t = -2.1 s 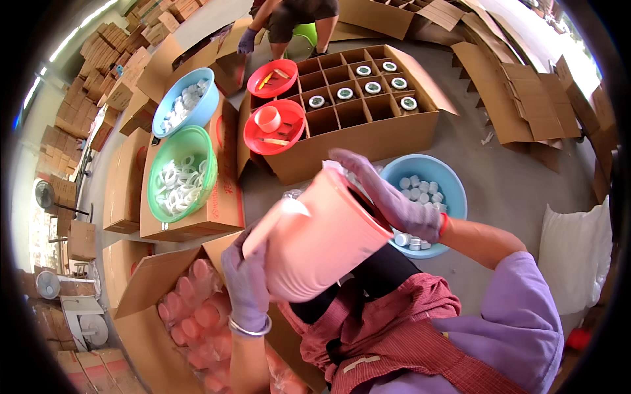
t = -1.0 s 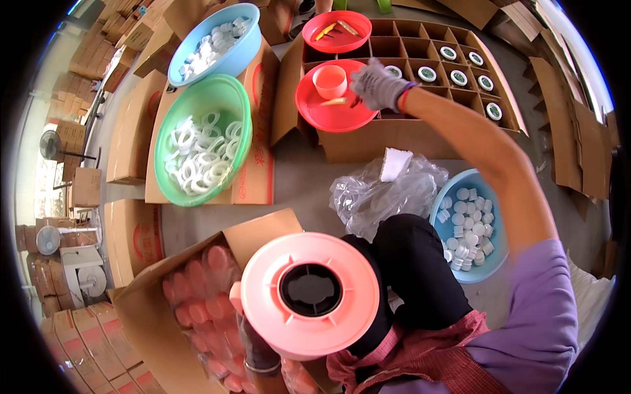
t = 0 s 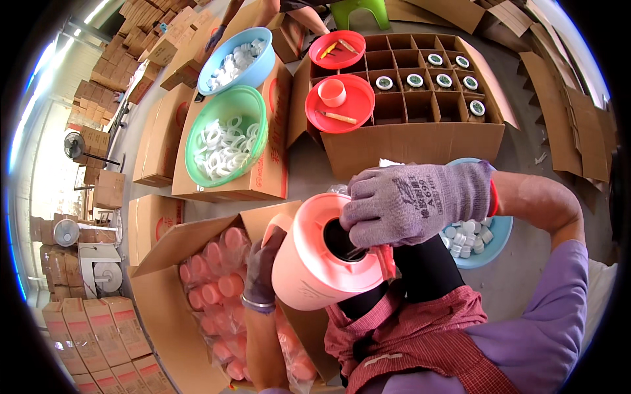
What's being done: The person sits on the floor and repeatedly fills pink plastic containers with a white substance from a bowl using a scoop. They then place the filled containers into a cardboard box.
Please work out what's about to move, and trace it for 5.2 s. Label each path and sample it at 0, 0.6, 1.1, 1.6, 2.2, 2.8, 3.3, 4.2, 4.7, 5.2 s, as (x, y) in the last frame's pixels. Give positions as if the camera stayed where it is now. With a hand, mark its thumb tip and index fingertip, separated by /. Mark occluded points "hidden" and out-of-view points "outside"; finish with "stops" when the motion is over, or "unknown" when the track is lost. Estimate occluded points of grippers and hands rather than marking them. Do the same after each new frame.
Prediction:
pink thermos jug: (323, 254) (308, 281) (277, 269) (286, 258) (288, 228) (262, 204) (300, 196) (289, 204) (393, 299) (398, 299)
red-handled pliers: (381, 256) (344, 116) (363, 108) stops
white stopper: hidden hidden hidden (433, 205) (381, 192) (322, 179) hidden hidden hidden hidden
pink cup lid: (332, 93) (332, 93) (332, 93) (332, 93) (332, 93) (339, 93) (379, 182) (401, 188) (371, 260) (382, 255)
left hand: (290, 242)/(289, 231) (271, 287)/(267, 258) (292, 289)/(285, 279) (286, 307)/(286, 285) (297, 276)/(282, 256) (264, 232)/(258, 223) (301, 243)/(293, 225) (312, 266)/(310, 245) (343, 316)/(347, 302) (250, 264)/(234, 253)
right hand: (378, 243)/(364, 236) (351, 113)/(351, 111) (436, 204)/(436, 196) (424, 221)/(433, 194) (373, 224)/(357, 186) (342, 107)/(344, 94) (384, 214)/(371, 188) (403, 223)/(386, 161) (357, 250)/(344, 238) (353, 188)/(342, 184)

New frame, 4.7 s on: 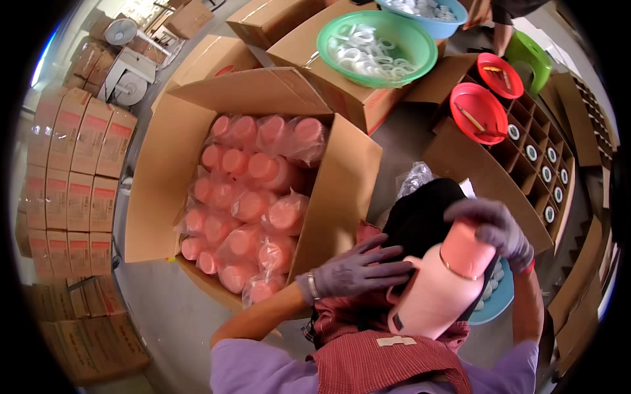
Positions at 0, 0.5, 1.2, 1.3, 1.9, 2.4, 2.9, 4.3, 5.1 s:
pink thermos jug: (434, 294) (435, 297) (435, 297) (435, 297) (435, 297) (422, 295) (355, 278) (300, 178) (300, 178)
pink cup lid: (467, 248) (472, 251) (472, 251) (472, 251) (472, 251) (445, 251) (302, 226) (300, 169) (300, 169)
clear plastic bag: (307, 142) (307, 142) (430, 94) (443, 102) (443, 189) (410, 274) (329, 262) (301, 176) (301, 176)
pink thermos jug: (281, 175) (281, 175) (281, 175) (281, 175) (281, 175) (281, 175) (281, 175) (263, 163) (460, 312)
pink cup lid: (262, 167) (262, 167) (262, 167) (262, 167) (262, 167) (262, 167) (262, 167) (242, 155) (465, 256)
left hand: (379, 278)/(402, 268) (300, 162)/(294, 142) (427, 50)/(421, 43) (471, 131)/(450, 79) (411, 210)/(412, 200) (347, 304)/(357, 296) (310, 278)/(319, 262) (250, 167)/(231, 136) (466, 278)/(472, 214)
right hand: (483, 233)/(460, 214) (481, 183)/(469, 171) (453, 124)/(457, 127) (463, 124)/(466, 138) (511, 226)/(510, 220) (430, 347)/(431, 339) (415, 307)/(421, 296) (363, 195)/(354, 164) (463, 283)/(498, 230)

